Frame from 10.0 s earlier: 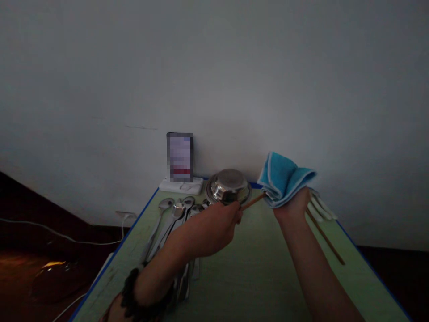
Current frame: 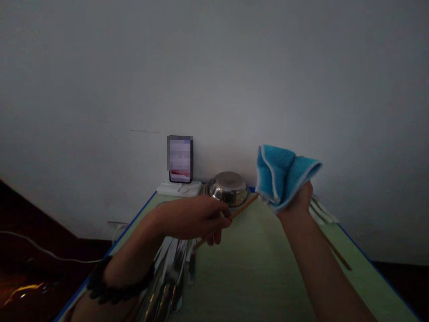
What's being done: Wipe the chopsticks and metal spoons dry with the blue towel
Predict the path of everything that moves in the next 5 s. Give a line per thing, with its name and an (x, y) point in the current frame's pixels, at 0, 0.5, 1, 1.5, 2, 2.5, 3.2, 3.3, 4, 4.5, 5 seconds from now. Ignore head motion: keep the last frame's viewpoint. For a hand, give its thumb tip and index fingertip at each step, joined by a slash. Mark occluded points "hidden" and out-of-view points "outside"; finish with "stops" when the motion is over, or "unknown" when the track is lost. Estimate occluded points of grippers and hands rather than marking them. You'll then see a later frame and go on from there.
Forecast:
blue towel: hidden (297, 175) (271, 179) (245, 183) (264, 175) (256, 167) (246, 178) (241, 178) (245, 190) (237, 207) (238, 208)
wooden chopstick: (234, 216) (244, 204) (249, 203) (252, 188) (242, 212) (247, 194) (242, 207) (241, 201) (244, 198) (250, 191) (249, 194)
left hand: (230, 228)/(231, 235) (210, 249)/(242, 217) (224, 261)/(245, 241) (233, 239)/(240, 235) (225, 254)/(233, 259) (235, 220)/(231, 214) (228, 243)/(228, 247) (226, 234)/(222, 245) (212, 214)/(207, 223) (226, 171)/(226, 172) (227, 178)/(224, 176)

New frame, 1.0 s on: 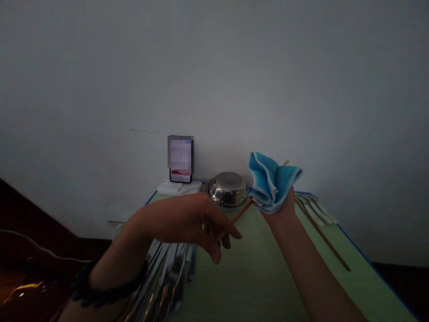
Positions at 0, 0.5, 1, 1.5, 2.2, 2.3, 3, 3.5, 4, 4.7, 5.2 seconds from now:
blue towel: (270, 180) (244, 185) (263, 176) (255, 169) (245, 180) (240, 179) (244, 191) (236, 208) (237, 210) (242, 213) (248, 207)
wooden chopstick: (248, 205) (251, 189) (241, 213) (246, 196) (241, 208) (241, 202) (243, 199) (249, 193) (248, 195) (250, 195) (261, 199)
left hand: (223, 262)/(244, 242) (231, 239)/(239, 236) (224, 255)/(231, 260) (234, 222)/(230, 215) (227, 243)/(227, 248) (225, 235)/(221, 245) (212, 215)/(206, 224) (225, 173)/(226, 173) (226, 179)/(223, 178) (223, 176)/(221, 177) (221, 180)/(221, 179)

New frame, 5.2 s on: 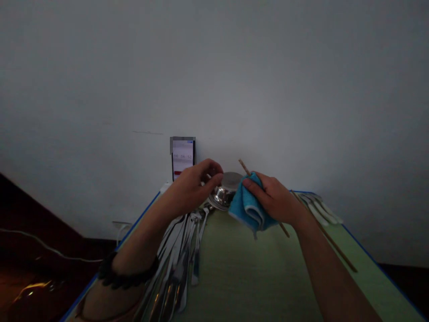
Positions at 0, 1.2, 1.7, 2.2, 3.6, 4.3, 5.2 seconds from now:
blue towel: (251, 206) (305, 171) (263, 181) hidden (288, 176) (268, 179) (246, 183)
wooden chopstick: (264, 198) (267, 190) (275, 176) (256, 198) (258, 202) (249, 207) (243, 205)
left hand: (224, 179)/(224, 179) (226, 215)/(236, 215) (244, 205)/(245, 213) (246, 220)/(234, 236) (241, 225)/(234, 230) (245, 225)/(240, 234) (240, 233)/(237, 234)
right hand: (243, 181)/(247, 191) (300, 164)/(310, 173) (273, 167)/(269, 175) unknown

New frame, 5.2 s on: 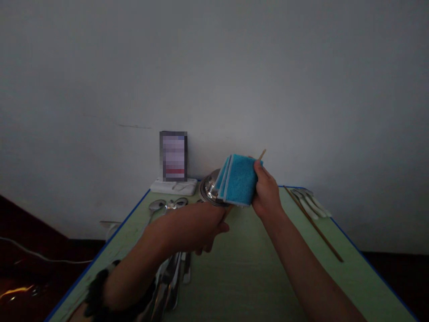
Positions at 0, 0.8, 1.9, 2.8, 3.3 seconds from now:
blue towel: (238, 180) (245, 171) (266, 169) (260, 171) hidden
wooden chopstick: (234, 201) (239, 203) (233, 210) (236, 213) (240, 212)
left hand: (231, 230)/(228, 230) (231, 235)/(221, 242) (228, 228)/(235, 233) (229, 238)/(221, 244) (231, 248)/(219, 261)
right hand: (257, 160)/(249, 160) (264, 160)/(255, 160) (278, 161)/(271, 157) (278, 158)/(268, 159) unknown

